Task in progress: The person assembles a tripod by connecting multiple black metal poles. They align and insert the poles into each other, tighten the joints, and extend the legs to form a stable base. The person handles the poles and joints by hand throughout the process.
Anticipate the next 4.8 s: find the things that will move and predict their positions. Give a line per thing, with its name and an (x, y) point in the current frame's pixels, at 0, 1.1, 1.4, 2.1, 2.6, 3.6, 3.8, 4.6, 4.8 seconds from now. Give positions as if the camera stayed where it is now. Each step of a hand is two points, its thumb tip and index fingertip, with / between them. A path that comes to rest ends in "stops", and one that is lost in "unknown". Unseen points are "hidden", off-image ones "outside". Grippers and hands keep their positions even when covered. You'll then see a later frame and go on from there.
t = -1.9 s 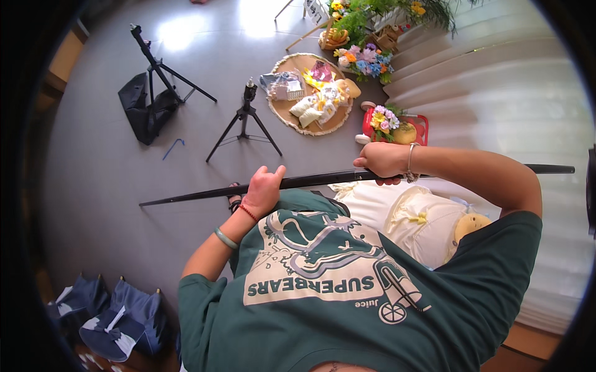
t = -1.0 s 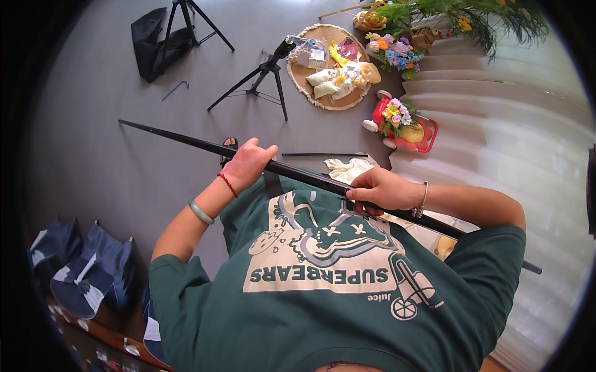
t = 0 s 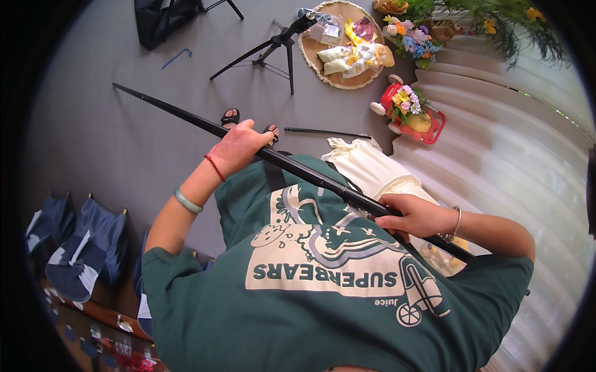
long black jointed pole: (293, 166) (223, 123) (277, 126) (289, 109) (298, 113) (188, 111) (188, 111) (237, 92) (224, 92)
short black pole section: (328, 132) (328, 132) (328, 132) (328, 132) (328, 132) (328, 132) (328, 132) (332, 135) (345, 143)
left hand: (257, 142)/(274, 133) (270, 135)/(276, 128) (265, 122)/(268, 116) (166, 92)/(167, 87) (275, 117)/(281, 135) (231, 123)/(232, 127) (215, 120)/(213, 125) (239, 103)/(235, 106) (231, 102)/(229, 106)
right hand: (380, 224)/(382, 221) (375, 194)/(384, 188) (298, 147)/(298, 141) (403, 149)/(405, 152) (353, 132)/(355, 135) (296, 141)/(291, 143) (313, 135)/(307, 140) (300, 134)/(300, 138) (310, 148)/(307, 151)

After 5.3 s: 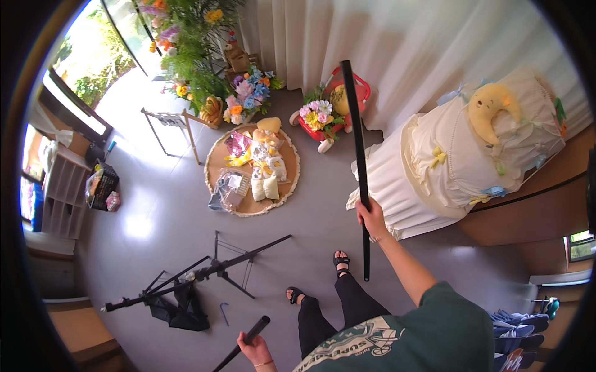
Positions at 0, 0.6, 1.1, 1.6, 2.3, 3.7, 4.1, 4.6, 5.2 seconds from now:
long black jointed pole: (231, 356) outside outside outside outside outside outside outside outside
short black pole section: (360, 163) (269, 198) (298, 93) (289, 93) (187, 116) (233, 193) (246, 198) (190, 198) outside
left hand: (240, 335)/(242, 336) (185, 369)/(189, 369) (191, 369)/(196, 371) (199, 359)/(211, 368) (194, 362)/(203, 369) (182, 360)/(193, 367) (193, 342)/(205, 349) (231, 347)/(231, 347) outside
right hand: (357, 203)/(359, 208) (242, 111)/(254, 138) outside outside (163, 163)/(190, 172) (236, 193)/(196, 165) (271, 144)/(235, 117) (215, 190)/(228, 174) (237, 342)/(240, 332)

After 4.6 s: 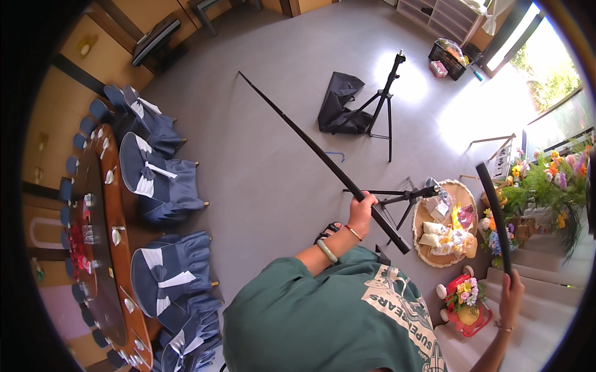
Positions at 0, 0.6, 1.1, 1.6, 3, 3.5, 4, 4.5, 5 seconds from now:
long black jointed pole: (312, 144) (257, 178) (249, 174) (254, 177) (240, 103) (239, 78) (275, 66) (287, 89) (281, 117)
short black pole section: (505, 251) (385, 197) (268, 195) (259, 194) (292, 166) (304, 95) (297, 50) (298, 88) (297, 78)
left hand: (373, 197)/(371, 195) (281, 252)/(282, 246) (290, 326)/(289, 320) (295, 311)/(297, 310) (256, 180)/(254, 175) (260, 232)/(258, 222) (272, 237)/(271, 236) (275, 230)/(272, 231) (276, 229)/(273, 226)
right hand: (506, 273)/(507, 280) (376, 205)/(382, 211) (256, 201)/(270, 203) (256, 203)/(265, 200) (286, 174)/(292, 173) (289, 104)/(288, 112) (274, 66)/(266, 66) (281, 93)/(273, 94) (276, 82)/(270, 87)

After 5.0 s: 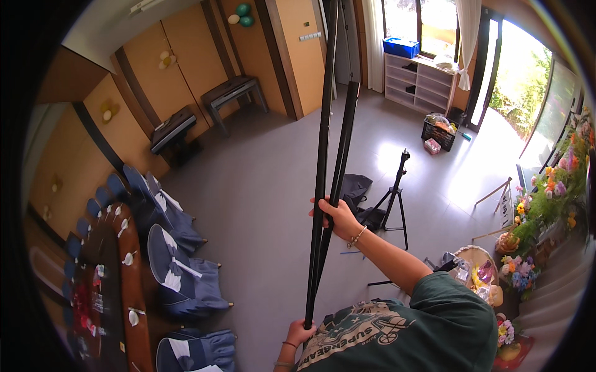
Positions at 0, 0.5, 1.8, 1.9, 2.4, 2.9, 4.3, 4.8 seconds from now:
long black jointed pole: (318, 228) (310, 241) (319, 219) (319, 233) (310, 257) (304, 288) (325, 285) (332, 292)
short black pole section: (335, 195) (329, 190) (352, 142) (350, 149) (346, 162) (333, 216) (424, 79) (411, 73)
left hand: (316, 326)/(312, 324) (317, 306)/(311, 305) (310, 303)/(306, 306) (307, 311)/(301, 314) (295, 345)/(287, 346) (326, 264)/(315, 258) (325, 316)/(325, 312) (331, 317)/(332, 314)
right hand: (319, 200)/(312, 204) (312, 199)/(305, 203) (335, 147)/(326, 151) (331, 152)/(327, 159) (332, 155)/(328, 164) (321, 215)/(312, 224) (431, 51)/(433, 59) (412, 44)/(412, 50)

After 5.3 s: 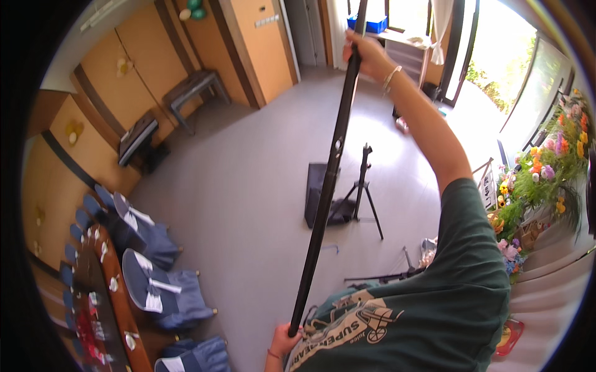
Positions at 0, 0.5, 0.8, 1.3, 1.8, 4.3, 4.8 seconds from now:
long black jointed pole: (302, 302) (293, 280) (290, 295) (292, 355) (290, 350) (304, 357) (308, 354)
short black pole section: (355, 60) (342, 52) (338, 46) (360, 100) hidden (382, 69) (386, 70)
left hand: (300, 333)/(299, 329) (292, 323)/(292, 320) (292, 321)/(291, 317) (322, 300)/(321, 294) (322, 291)/(322, 284) (333, 297)/(330, 283) (341, 293)/(337, 280)
right hand: (343, 33)/(346, 45) (310, 150)/(312, 114) (311, 153)/(310, 118) (353, 107)/(342, 100) (337, 109)/(331, 104) (394, 53)/(392, 58) unknown

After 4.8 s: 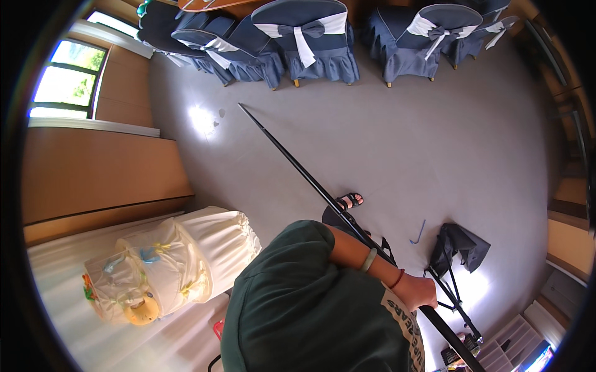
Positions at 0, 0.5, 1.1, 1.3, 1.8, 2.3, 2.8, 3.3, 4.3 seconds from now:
long black jointed pole: (354, 226) (342, 203) (427, 280) (432, 285) (448, 316) (444, 321) (442, 318) (432, 275) (425, 285)
left hand: (416, 307)/(428, 307) (405, 306)/(412, 308) (394, 280)/(401, 278) (400, 284)/(408, 283) (393, 275)/(405, 276) (389, 277)/(401, 278) (389, 275)/(401, 276) (394, 269)/(407, 272) (390, 280)/(396, 279)

